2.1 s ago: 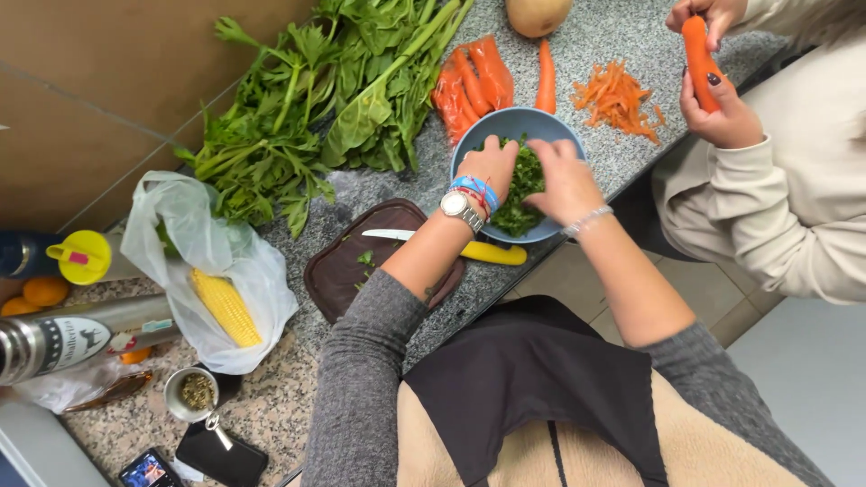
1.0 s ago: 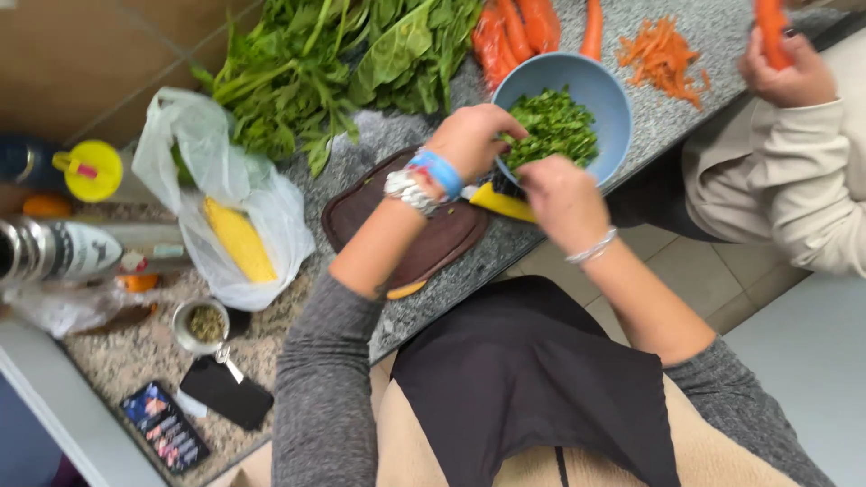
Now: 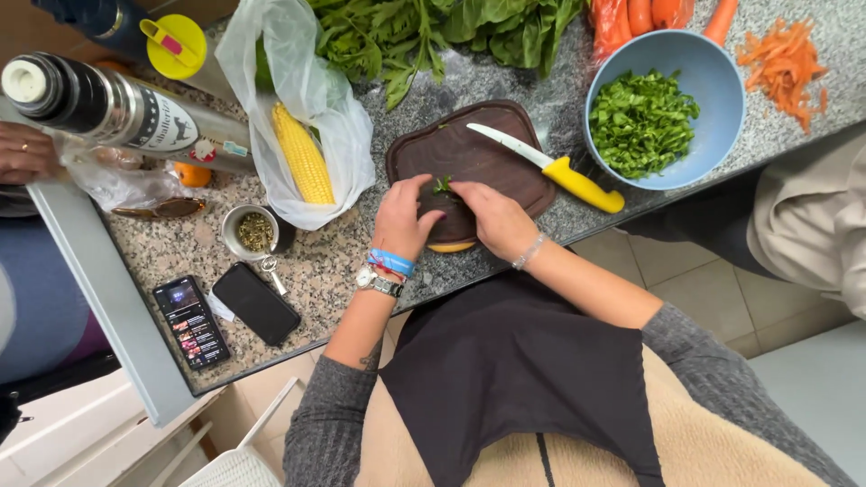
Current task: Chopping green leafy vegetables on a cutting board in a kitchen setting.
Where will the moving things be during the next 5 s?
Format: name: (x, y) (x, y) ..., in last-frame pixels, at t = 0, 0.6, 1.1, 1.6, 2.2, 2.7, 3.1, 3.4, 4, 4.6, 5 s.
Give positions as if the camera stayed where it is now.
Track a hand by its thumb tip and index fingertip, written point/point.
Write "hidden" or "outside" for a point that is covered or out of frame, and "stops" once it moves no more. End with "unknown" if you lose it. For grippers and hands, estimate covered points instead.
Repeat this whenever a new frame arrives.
bunch of long-stemmed chard leaves: (484, 14) (484, 14) (484, 14) (484, 14) (484, 14) (547, 17) outside outside outside (387, 24) (434, 104)
pinch of chopped green scraps: (442, 187) (534, 161) (639, 133) hidden hidden hidden hidden hidden hidden hidden hidden
left hand: (441, 214)/(427, 177) (450, 200)/(450, 197) (616, 134)/(619, 129) (655, 155)/(671, 146) (649, 92)/(646, 91) outside outside outside outside outside outside
right hand: (478, 208)/(455, 185) (472, 218)/(469, 202) (646, 148)/(647, 142) (684, 159)/(696, 150) (695, 114)/(696, 107) (684, 112)/(691, 106) (732, 66)/(736, 47) (735, 41)/(736, 18) (567, 14)/(570, 2) outside outside

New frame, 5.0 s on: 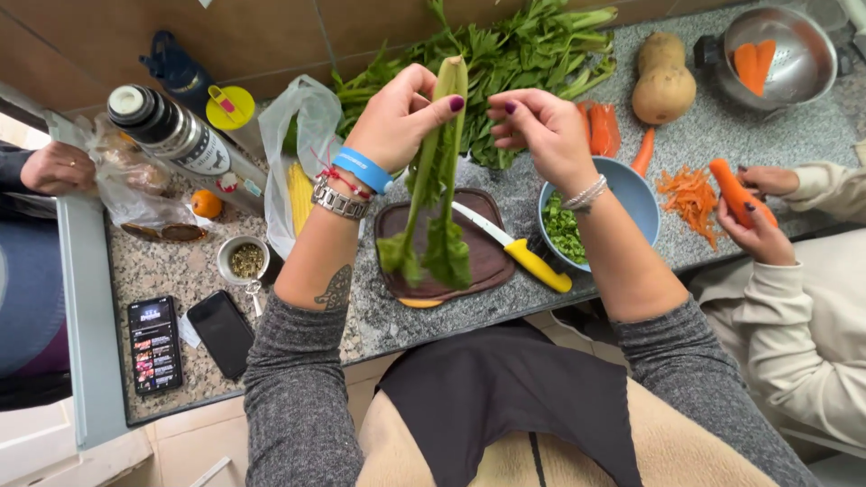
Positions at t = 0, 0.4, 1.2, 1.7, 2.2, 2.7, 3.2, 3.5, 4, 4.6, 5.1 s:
yellow-handled knife: (511, 245) (511, 245) (516, 239) (519, 252) (526, 287) (463, 263) (496, 292) (515, 321) (533, 295) (493, 282) (480, 269)
bunch of long-stemmed chard leaves: (433, 183) (435, 220) (424, 236) (398, 240) (397, 236) (380, 246) (378, 233) (413, 203) (413, 203) (381, 227) (417, 200)
pale green stem end: hidden hidden hidden hidden hidden hidden (478, 247) (493, 240) (452, 173) (426, 152) (426, 152)
left hand: (455, 98)/(438, 98) (466, 167)/(441, 150) (422, 244)/(406, 232) (440, 256)/(437, 240) (449, 259)/(437, 240) (447, 259)/(433, 254) (439, 251)/(422, 239) (502, 256)/(483, 224) (456, 184)/(442, 168) (438, 263)/(428, 256) (447, 250)/(445, 241)
right hand: (510, 109)/(497, 99) (468, 182)/(465, 176) (520, 257)/(514, 242) (532, 267)/(537, 248) (520, 300)/(536, 274) (483, 303)/(467, 261) (506, 333)/(499, 288) (519, 340)/(538, 316) (532, 314)/(552, 298) (491, 307)/(501, 284) (482, 303)/(483, 268)

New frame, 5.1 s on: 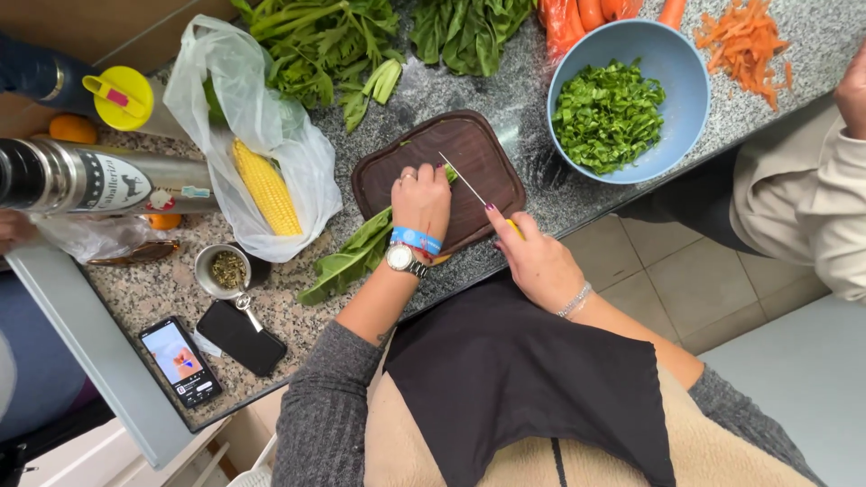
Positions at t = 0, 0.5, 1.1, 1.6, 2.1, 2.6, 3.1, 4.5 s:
yellow-handled knife: (487, 207) (482, 205) (488, 216) (484, 216) (480, 214) (493, 225) (464, 203) (476, 219)
bunch of long-stemmed chard leaves: (372, 238) (386, 218) (385, 227) (374, 250) (367, 245) (362, 250) stops
left hand: (445, 184)/(440, 173) (435, 183)/(436, 185) (450, 187)/(431, 185) (444, 185)/(437, 185) (429, 178)/(429, 182) (445, 185)/(421, 181) (438, 178)/(427, 177) (441, 188)/(426, 184)
right hand: (497, 246)/(490, 207) (509, 248)/(487, 208) (500, 254)/(491, 220) (493, 252)/(486, 217) (489, 251)/(481, 216) (503, 262)/(496, 227) (476, 241)/(468, 208) (487, 258)/(478, 223)

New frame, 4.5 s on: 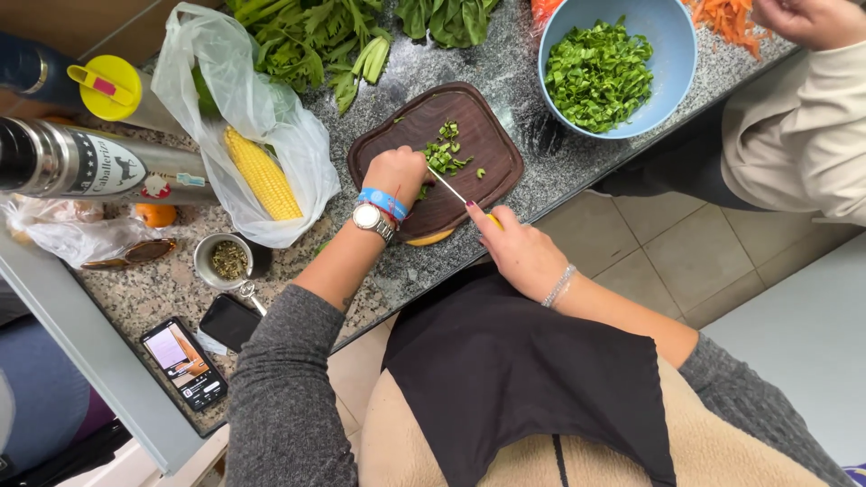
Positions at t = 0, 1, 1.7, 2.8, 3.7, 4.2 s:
yellow-handled knife: (468, 204) (451, 198) (457, 207) (439, 202) (458, 226) (459, 181)
bunch of long-stemmed chard leaves: (348, 225) (353, 223) (382, 226) (343, 236) (345, 242) (352, 226)
left hand: (432, 177)/(416, 174) (406, 173)/(407, 176) (426, 181)/(405, 174) (415, 181)/(405, 182) (415, 196)/(400, 195) (411, 176)/(414, 169)
right hand: (481, 243)/(471, 208) (474, 235)/(454, 200) (474, 245)/(461, 207) (474, 241)/(447, 202) (481, 264)/(462, 227) (472, 220)/(462, 182)

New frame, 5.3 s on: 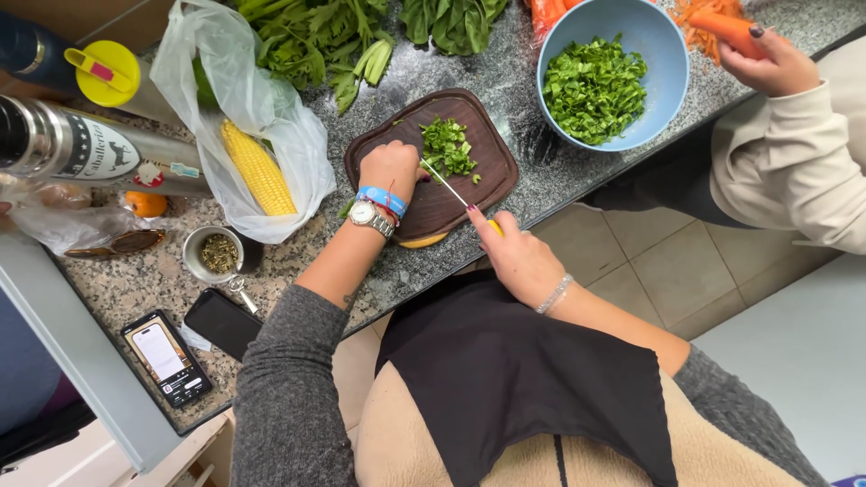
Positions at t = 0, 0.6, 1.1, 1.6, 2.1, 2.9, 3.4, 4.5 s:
yellow-handled knife: (468, 207) (474, 214) (432, 188) (446, 207) (466, 221) (468, 231) (446, 216) (446, 193)
bunch of long-stemmed chard leaves: (350, 207) (352, 207) (348, 211) (347, 211) (355, 225) (399, 213) (403, 193) (417, 184)
left hand: (426, 175)/(408, 168) (408, 177)/(408, 166) (407, 175)/(400, 178) (413, 184)/(398, 180) (415, 193)/(408, 178) (414, 200)/(393, 198) (418, 199)/(402, 198) (422, 183)/(406, 186)
right hand: (483, 247)/(472, 210) (488, 254)/(477, 216) (459, 227)/(439, 191) (465, 243)/(451, 208) (483, 259)/(472, 224) (486, 268)/(472, 232) (469, 252)/(450, 216) (475, 233)/(453, 197)

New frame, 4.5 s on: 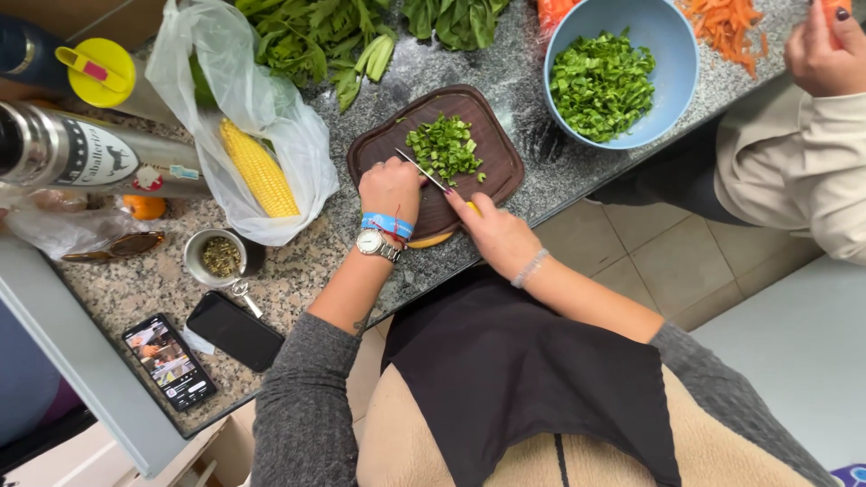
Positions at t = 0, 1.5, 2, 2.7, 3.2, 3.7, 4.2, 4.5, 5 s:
yellow-handled knife: (447, 189) (442, 200) (448, 207) (450, 221) (462, 224) (454, 202) (446, 203) (476, 223) (430, 195)
left hand: (423, 180)/(406, 183) (413, 189)/(401, 190) (413, 186)/(405, 189) (410, 197)/(399, 191) (415, 206)/(402, 185) (422, 193)/(413, 175) (423, 193)/(406, 192) (422, 196)/(411, 180) (414, 189)/(396, 189)
right hand: (476, 228)/(453, 193) (478, 237)/(447, 201) (478, 242)/(454, 207) (479, 256)/(456, 223) (482, 259)/(463, 224) (473, 239)/(460, 204) (476, 242)/(453, 206) (491, 265)/(479, 230) (461, 233)/(439, 198)

